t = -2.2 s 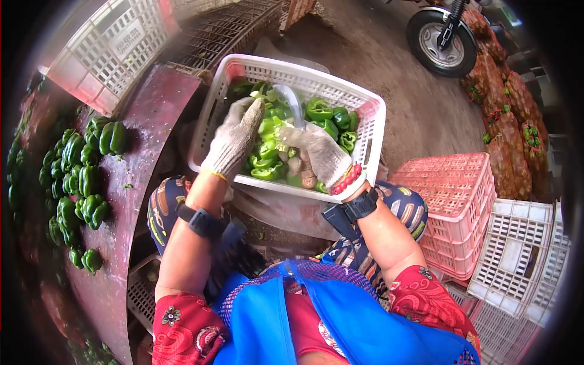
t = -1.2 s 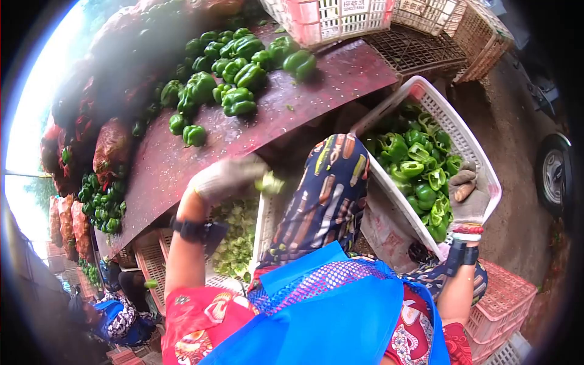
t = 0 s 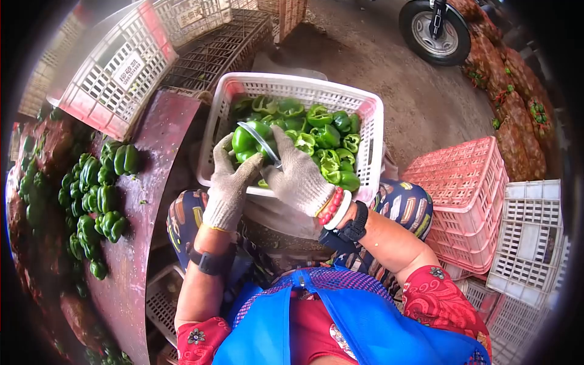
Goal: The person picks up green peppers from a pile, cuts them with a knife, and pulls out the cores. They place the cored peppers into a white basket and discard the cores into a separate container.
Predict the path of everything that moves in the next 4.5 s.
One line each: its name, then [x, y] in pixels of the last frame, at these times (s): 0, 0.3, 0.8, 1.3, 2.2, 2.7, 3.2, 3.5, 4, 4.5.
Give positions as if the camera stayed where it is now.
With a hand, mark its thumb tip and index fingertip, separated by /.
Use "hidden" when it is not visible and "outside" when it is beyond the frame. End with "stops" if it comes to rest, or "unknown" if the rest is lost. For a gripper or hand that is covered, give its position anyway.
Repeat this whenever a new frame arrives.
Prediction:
curved knife with wooden handle: [268, 151] [268, 152] [277, 146] [287, 139] [291, 131] [282, 136] [284, 142] [292, 133] [289, 135] [287, 137]
green bell pepper: [251, 141] [254, 139] [200, 132] [263, 163] [269, 155] [263, 149] [255, 156] [270, 153] [276, 161] [268, 161]
left hand: [252, 152]/[238, 137] [255, 149]/[242, 139] [201, 141]/[206, 128] [265, 167]/[262, 152] [264, 158]/[264, 153] [257, 153]/[255, 151] [240, 138]/[247, 130] [233, 147]/[232, 139] [266, 161]/[264, 169] [261, 157]/[260, 162]
right hand: [267, 168]/[277, 127] [277, 167]/[284, 123] [286, 173]/[292, 139] [262, 161]/[262, 143] [271, 146]/[266, 140] [262, 149]/[264, 149] [265, 147]/[259, 160] [273, 148]/[277, 151] [275, 160]/[275, 148] [270, 144]/[266, 159]

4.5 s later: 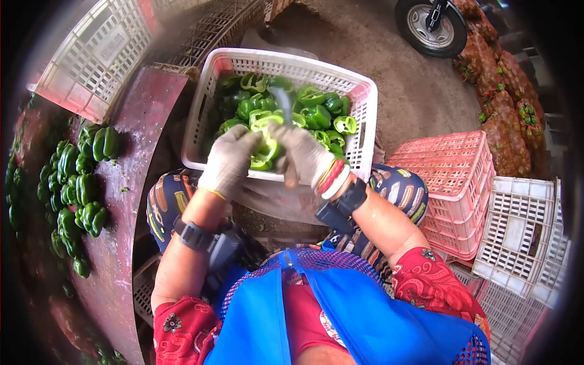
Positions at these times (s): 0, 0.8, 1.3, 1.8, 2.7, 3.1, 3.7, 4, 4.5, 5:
curved knife with wooden handle: [287, 117] [271, 131] [252, 137] [316, 116] [270, 127] [255, 142] [266, 152] [286, 127] [273, 131] [310, 88]
green bell pepper: [264, 141] [247, 150] [252, 146] hidden hidden hidden hidden hidden hidden hidden
green bell pepper: [93, 218] [93, 218] [93, 218] [93, 218] [224, 137] [242, 134] [243, 134] [218, 130] [258, 154] [226, 147]
left hand: [257, 137]/[254, 143] [230, 153]/[234, 157] [229, 174]/[250, 196] [109, 242]/[95, 243] [235, 160]/[202, 126] [246, 145]/[244, 132] [243, 148]/[237, 132] [223, 151]/[217, 127] [261, 172]/[249, 130] [208, 159]/[230, 110]
right hand: [269, 123]/[262, 140] [256, 156]/[242, 154] [257, 155]/[251, 130] [304, 109]/[298, 109] [256, 162]/[245, 131] [271, 153]/[269, 103] [277, 149]/[277, 106] [272, 159]/[276, 118] [268, 180]/[248, 130] [309, 129]/[286, 107]

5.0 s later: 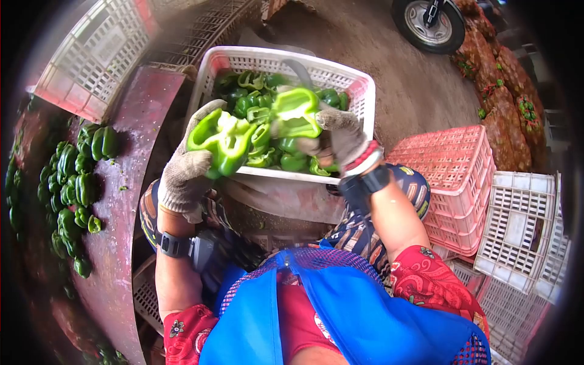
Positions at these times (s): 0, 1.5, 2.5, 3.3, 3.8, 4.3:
curved knife with wooden handle: [306, 82] [309, 164] [312, 99] [269, 105] [255, 133] [280, 114]
green bell pepper: [222, 141] [279, 121] hidden hidden hidden hidden
small green bell pepper: [82, 217] [82, 217] [82, 217] [91, 194] [249, 123] [250, 130]
left hand: [203, 153]/[226, 105] [203, 102]/[225, 107] [126, 150]/[131, 143] [96, 204]/[92, 187] [251, 136]/[227, 116] [245, 142]/[225, 113]
right hand: [305, 122]/[282, 102] [307, 122]/[278, 126] [298, 99]/[299, 97] [257, 135]/[252, 114] [263, 153]/[280, 105] [261, 142]/[264, 109]

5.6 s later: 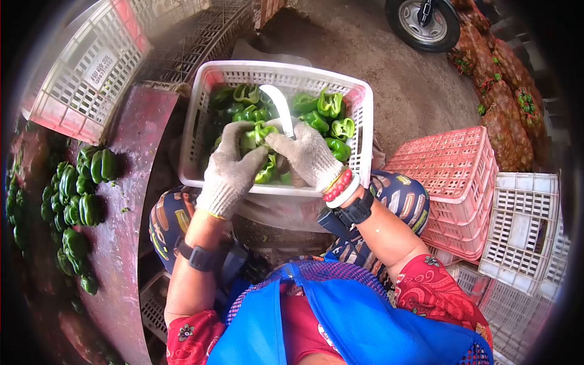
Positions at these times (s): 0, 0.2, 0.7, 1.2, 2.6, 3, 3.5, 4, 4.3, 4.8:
curved knife with wooden handle: [285, 119] [280, 128] [276, 136] [282, 140] [292, 115] [247, 135] [256, 140] [258, 146] [285, 135] [284, 129]
small green bell pepper: [258, 141] [262, 155] [259, 170] [270, 182] hidden hidden hidden hidden hidden hidden
large green bell pepper: [104, 165] [104, 165] [104, 165] [104, 165] [121, 141] [195, 131] [245, 130] [250, 135] [209, 125] [256, 147]
left hand: [259, 150]/[249, 128] [265, 161]/[255, 156] [264, 153]/[265, 153] [258, 172]/[266, 177] [131, 151]/[111, 139] [204, 147]/[190, 131] [258, 148]/[225, 131] [247, 147]/[239, 130] [218, 136]/[210, 119] [264, 170]/[250, 128]
right hand: [269, 138]/[269, 138] [266, 154]/[267, 139] [257, 173]/[253, 147] [272, 168]/[263, 151] [285, 120]/[276, 119] [247, 158]/[257, 110] [274, 167]/[284, 111] [274, 155]/[283, 108] [273, 159]/[274, 125] [265, 169]/[250, 127]

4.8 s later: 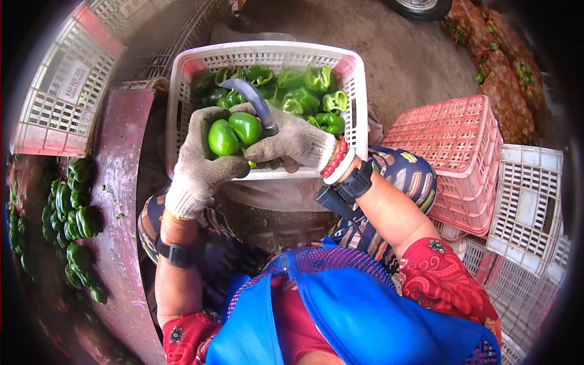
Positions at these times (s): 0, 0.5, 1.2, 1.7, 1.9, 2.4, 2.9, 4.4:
curved knife with wooden handle: [262, 111] [294, 76] [292, 80] [269, 98] [257, 110] [255, 131] [265, 111] [253, 128]
large green bell pepper: [235, 135] [189, 121] [126, 143] [110, 191] [107, 205] [107, 205] [107, 205] [110, 182]
green bell pepper half: hidden [276, 114] [275, 110] [249, 131] [240, 143] [245, 152] [260, 165] hidden
left hand: [246, 159]/[226, 115] [164, 121]/[189, 94] [110, 130]/[111, 121] [104, 175]/[94, 173] [232, 154]/[217, 148] [239, 158]/[232, 157] [203, 171]/[208, 181] [107, 189]/[108, 191]
right hand: [245, 159]/[226, 114] [294, 106]/[257, 99] [285, 91]/[268, 106] [263, 109]/[246, 132] [251, 127]/[238, 145] [238, 161]/[237, 143] [278, 137]/[237, 145] [254, 150]/[255, 131]

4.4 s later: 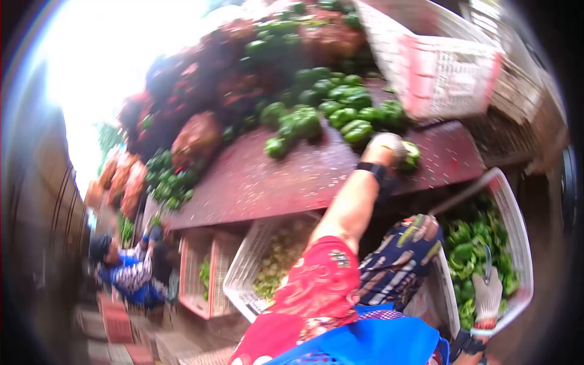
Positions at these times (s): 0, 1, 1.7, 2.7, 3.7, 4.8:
curved knife with wooden handle: [488, 269] [505, 277] [507, 283] [490, 300] [509, 280] [510, 283]
large green bell pepper: [407, 155] [496, 260] [503, 258] [492, 272] stops
left hand: [402, 155]/[396, 154] [485, 270]/[475, 267] [496, 269]/[487, 259] [494, 280]/[484, 272] [492, 278]/[484, 270] [494, 281]/[490, 267]
right hand: [478, 277]/[484, 270] [497, 273]/[503, 268] [508, 276]/[510, 274] [510, 273]/[494, 271] [505, 274]/[487, 285] [508, 280]/[491, 279]

